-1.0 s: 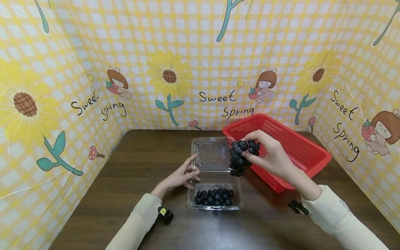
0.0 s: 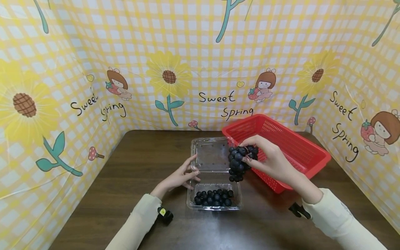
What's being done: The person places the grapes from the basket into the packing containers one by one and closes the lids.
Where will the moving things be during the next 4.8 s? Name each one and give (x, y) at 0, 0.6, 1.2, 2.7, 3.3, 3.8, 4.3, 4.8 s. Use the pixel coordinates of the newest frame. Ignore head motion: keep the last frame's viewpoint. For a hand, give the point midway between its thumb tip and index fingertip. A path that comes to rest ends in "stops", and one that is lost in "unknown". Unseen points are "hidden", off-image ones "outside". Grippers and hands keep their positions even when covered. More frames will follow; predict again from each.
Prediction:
bunch of dark grapes: (239, 161) (238, 164) (236, 168) (235, 173) (235, 176) (235, 180) (234, 183) (235, 184)
right hand: (235, 152) (233, 155) (232, 159) (230, 165) (231, 168) (229, 173) (229, 176) (231, 177)

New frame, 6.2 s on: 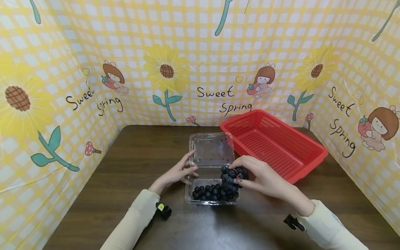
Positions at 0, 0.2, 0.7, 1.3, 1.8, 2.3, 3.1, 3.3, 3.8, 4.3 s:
bunch of dark grapes: (231, 178) (231, 178) (230, 178) (229, 177) (226, 176) (224, 176) (224, 175) stops
right hand: (225, 173) (225, 174) (224, 173) (222, 171) (219, 170) (215, 169) (214, 168) (213, 168) (212, 167) (210, 169)

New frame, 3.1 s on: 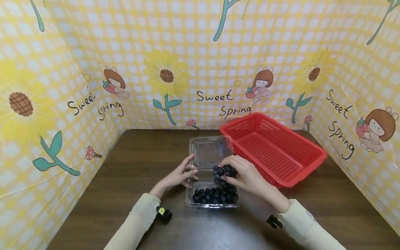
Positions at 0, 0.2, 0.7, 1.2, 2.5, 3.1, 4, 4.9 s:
bunch of dark grapes: (224, 177) (223, 177) (222, 176) (221, 177) (216, 179) (212, 181) (209, 184) (208, 184)
right hand: (214, 170) (213, 170) (212, 170) (210, 172) (204, 174) (198, 177) (193, 182) (191, 182)

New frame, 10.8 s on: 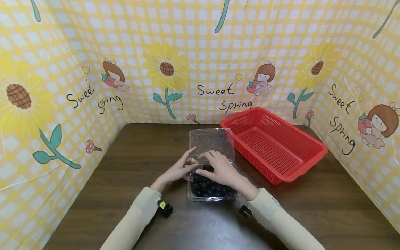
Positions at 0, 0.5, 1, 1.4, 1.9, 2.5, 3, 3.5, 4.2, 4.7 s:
left hand: (190, 155) (190, 155) (189, 155) (190, 154) (189, 154) (189, 152) (186, 150) (186, 148) (185, 142) (186, 138)
right hand: (191, 164) (197, 157) (205, 149) (211, 146) (217, 142) (224, 137) (228, 133) stops

